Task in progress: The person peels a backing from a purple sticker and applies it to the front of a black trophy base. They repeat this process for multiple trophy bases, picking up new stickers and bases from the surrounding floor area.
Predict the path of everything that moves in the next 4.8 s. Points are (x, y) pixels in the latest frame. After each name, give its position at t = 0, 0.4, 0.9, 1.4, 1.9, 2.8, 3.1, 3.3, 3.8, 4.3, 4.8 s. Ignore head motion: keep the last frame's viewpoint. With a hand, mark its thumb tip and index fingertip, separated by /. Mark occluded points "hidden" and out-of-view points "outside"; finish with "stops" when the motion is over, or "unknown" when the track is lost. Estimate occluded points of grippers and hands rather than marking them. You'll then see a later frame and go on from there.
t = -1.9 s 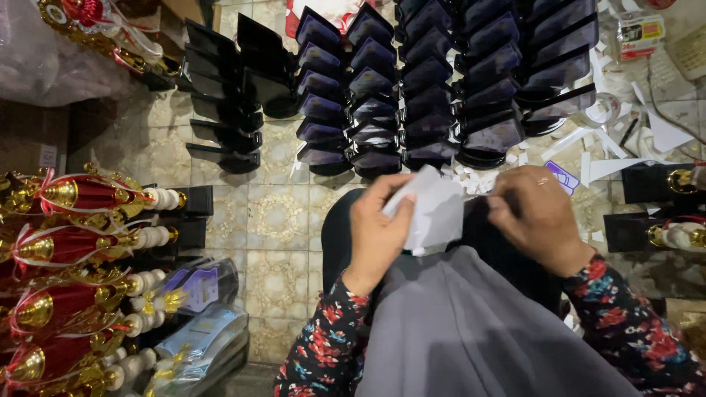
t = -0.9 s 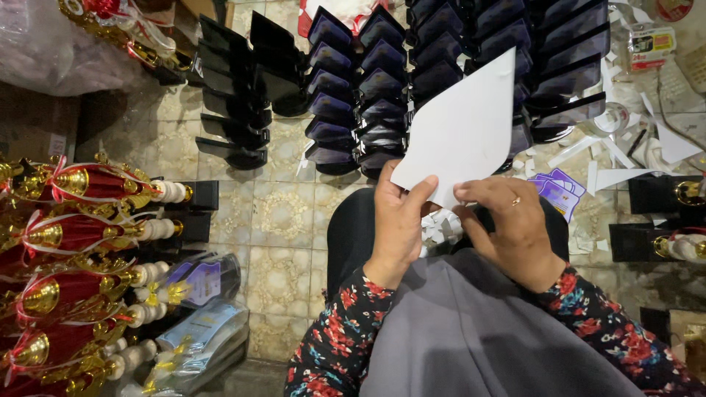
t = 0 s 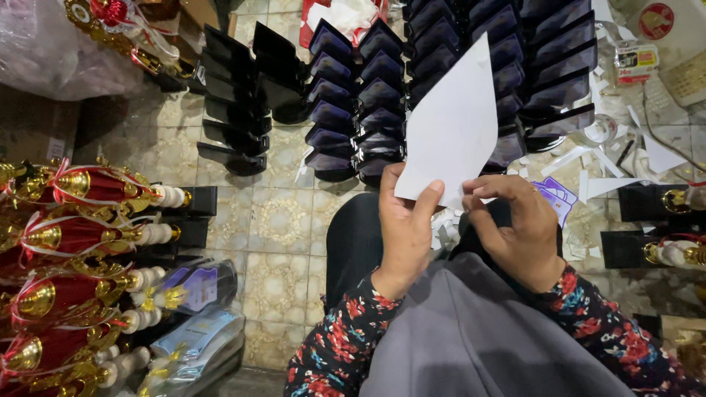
purple sticker with white back: (452, 130) (457, 140) (458, 137) (434, 117) (514, 175) (469, 227) (473, 235) (477, 226) (484, 193) (474, 156) (490, 144)
left hand: (440, 189)/(422, 182) (441, 193)/(426, 184) (442, 194)/(427, 184) (411, 177)/(390, 155) (463, 225)/(468, 198) (472, 172)/(511, 161) (486, 180)/(518, 172) (490, 175)/(515, 158) (477, 143)/(472, 132) (295, 159)/(289, 152) (262, 102)/(246, 69)
right hand: (465, 203)/(477, 199) (465, 209)/(464, 197) (456, 204)/(461, 199) (556, 180)/(566, 170) (525, 196)/(524, 178) (514, 238)/(514, 225) (519, 241)/(520, 231) (523, 235)/(524, 227) (525, 212)/(530, 204) (512, 155)/(514, 150) (521, 156)/(529, 153)

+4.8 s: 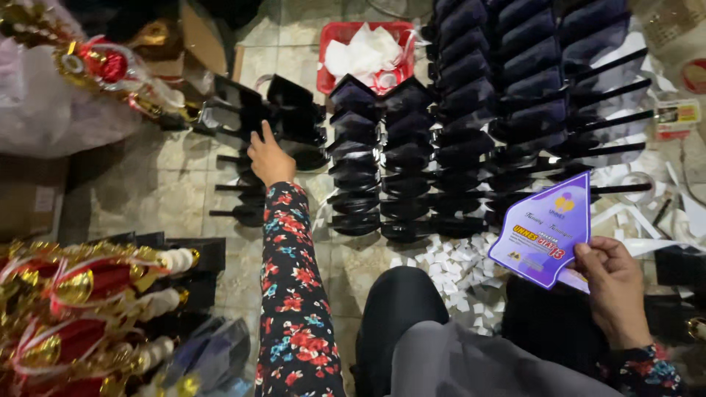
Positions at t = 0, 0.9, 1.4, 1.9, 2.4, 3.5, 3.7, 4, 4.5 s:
purple sticker with white back: (545, 232) (530, 249) (599, 264) (601, 297) outside (619, 327) (609, 307) (646, 316) (589, 314)
black trophy base: (298, 148) (296, 225) (448, 343) (571, 388) (634, 339) (542, 302) (552, 318) (561, 316) (561, 316)
left hand: (284, 165)/(267, 130) (278, 241)/(263, 236) (427, 350)/(419, 333) (624, 381)/(602, 356) outside/(586, 336) (495, 358)/(504, 303) (503, 363)/(549, 324) (513, 363)/(555, 328) (508, 354)/(552, 331)
right hand: (584, 254)/(592, 250) (574, 260)/(574, 258) (653, 293)/(652, 292) (623, 374)/(629, 326) outside (705, 367)/(692, 363) (694, 344)/(670, 335) outside/(703, 350) (664, 338)/(645, 334)

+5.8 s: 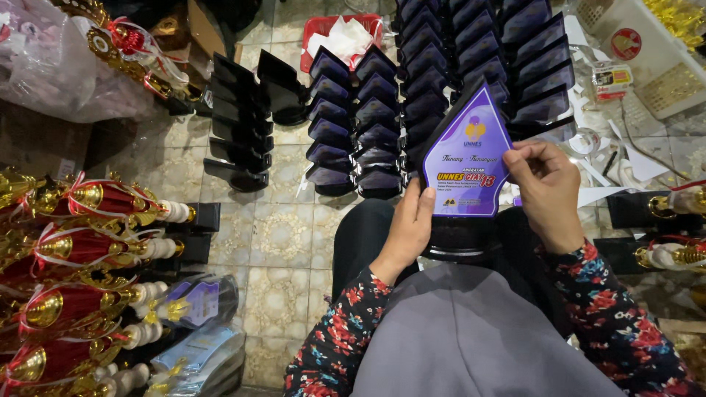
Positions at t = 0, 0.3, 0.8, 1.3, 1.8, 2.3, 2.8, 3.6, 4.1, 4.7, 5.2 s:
purple sticker with white back: (468, 160) (469, 160) (468, 165) (481, 205) (470, 209) (355, 186) (325, 186) (333, 189) hidden hidden hidden
black trophy base: (463, 171) (465, 173) (465, 177) (474, 215) (467, 218) (363, 181) (329, 194) (335, 196) stops
purple sticker with white back: (525, 209) (525, 209) (525, 209) (525, 209) (525, 209) (525, 209) (525, 209) (525, 209) (525, 209) (548, 219) (545, 215)
left hand: (431, 198)/(433, 188) (431, 197)/(438, 189) (444, 208)/(437, 203) (455, 242)/(442, 227) (441, 250)/(427, 236) (341, 194)/(340, 173) (318, 206)/(325, 193) (320, 200)/(325, 183) (329, 213)/(319, 193) (295, 221)/(278, 202) (296, 226)/(280, 212)
right hand: (510, 158)/(514, 164) (511, 158)/(515, 164) (508, 162)/(522, 175) (497, 167)/(516, 160) (482, 233)/(486, 192) (368, 205)/(373, 181) (455, 200)/(452, 177) (489, 195)/(485, 175) (619, 193)/(626, 179) (537, 240)/(543, 234) (523, 246)/(544, 229)

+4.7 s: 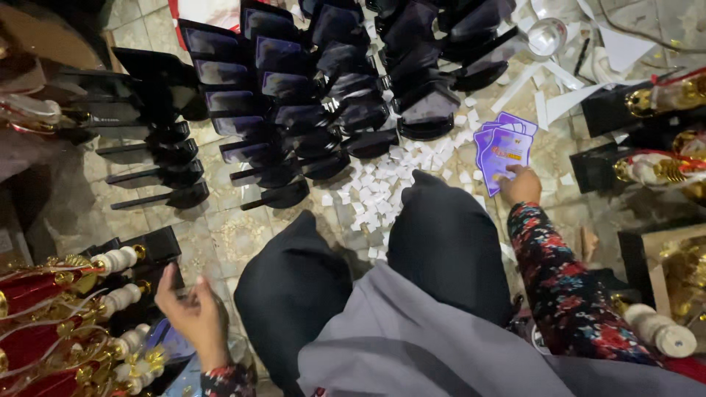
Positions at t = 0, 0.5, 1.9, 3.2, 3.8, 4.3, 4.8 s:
purple sticker with white back: (507, 156) (504, 152) (327, 227) (307, 212) (297, 208) (276, 202) (286, 217)
left hand: (199, 284)/(171, 271) (201, 291)/(178, 280) (345, 296)/(345, 249) (314, 263)/(326, 260) (306, 256)/(318, 249) (250, 239)/(280, 257) (269, 245)/(294, 270)
right hand: (501, 180)/(507, 170) (486, 190)/(509, 162) (403, 322)/(401, 325) (337, 293)/(341, 296) (332, 278)/(334, 281) (337, 288)/(341, 276) (308, 295)/(317, 292)

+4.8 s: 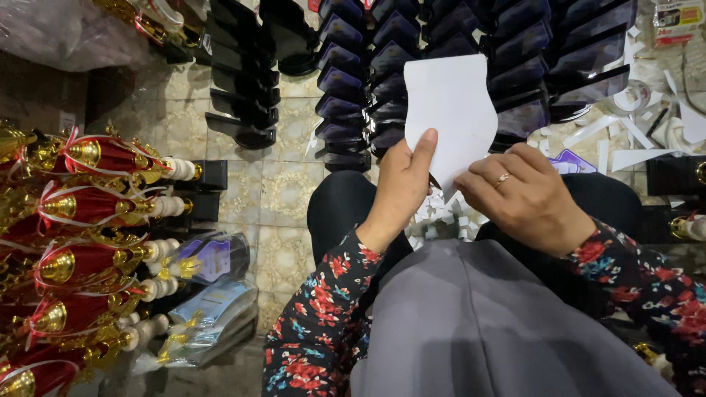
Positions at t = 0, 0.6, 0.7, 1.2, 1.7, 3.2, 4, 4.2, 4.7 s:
purple sticker with white back: (449, 119) (444, 105) (438, 104) (443, 109) (458, 118) (458, 102) (496, 118) (498, 120) (426, 116)
left hand: (431, 136)/(435, 170) (450, 159)/(435, 165) (432, 143)/(430, 162) (433, 138)/(433, 156) (441, 156)/(426, 152) (440, 167)/(445, 165) (459, 175)/(467, 162) (452, 178)/(460, 159) (401, 152)/(388, 147)
right hand: (461, 182)/(468, 184) (462, 182)/(468, 179) (464, 185)/(469, 182) (469, 185)/(470, 174) (490, 173)/(506, 155) (474, 160)/(478, 171) (469, 165)/(474, 162) (458, 168)/(466, 152) (481, 166)/(488, 158)

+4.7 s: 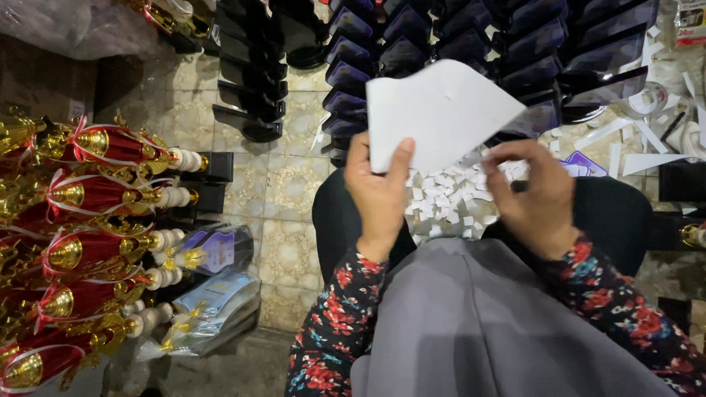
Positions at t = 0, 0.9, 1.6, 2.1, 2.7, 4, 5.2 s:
purple sticker with white back: (436, 115) (466, 97) (472, 94) (483, 81) (484, 86) (470, 107) (475, 79)
left hand: (408, 150)/(395, 145) (445, 161)/(447, 164) (451, 166)/(449, 162) (444, 163)/(447, 164) (444, 162)/(447, 169) (415, 147)/(412, 138) (447, 163)/(444, 154)
right hand: (490, 167)/(497, 159) (455, 162)/(465, 146) (455, 159)/(472, 141) (458, 158)/(476, 144) (461, 162)/(462, 157) (517, 160)/(541, 136) (455, 160)/(474, 151)

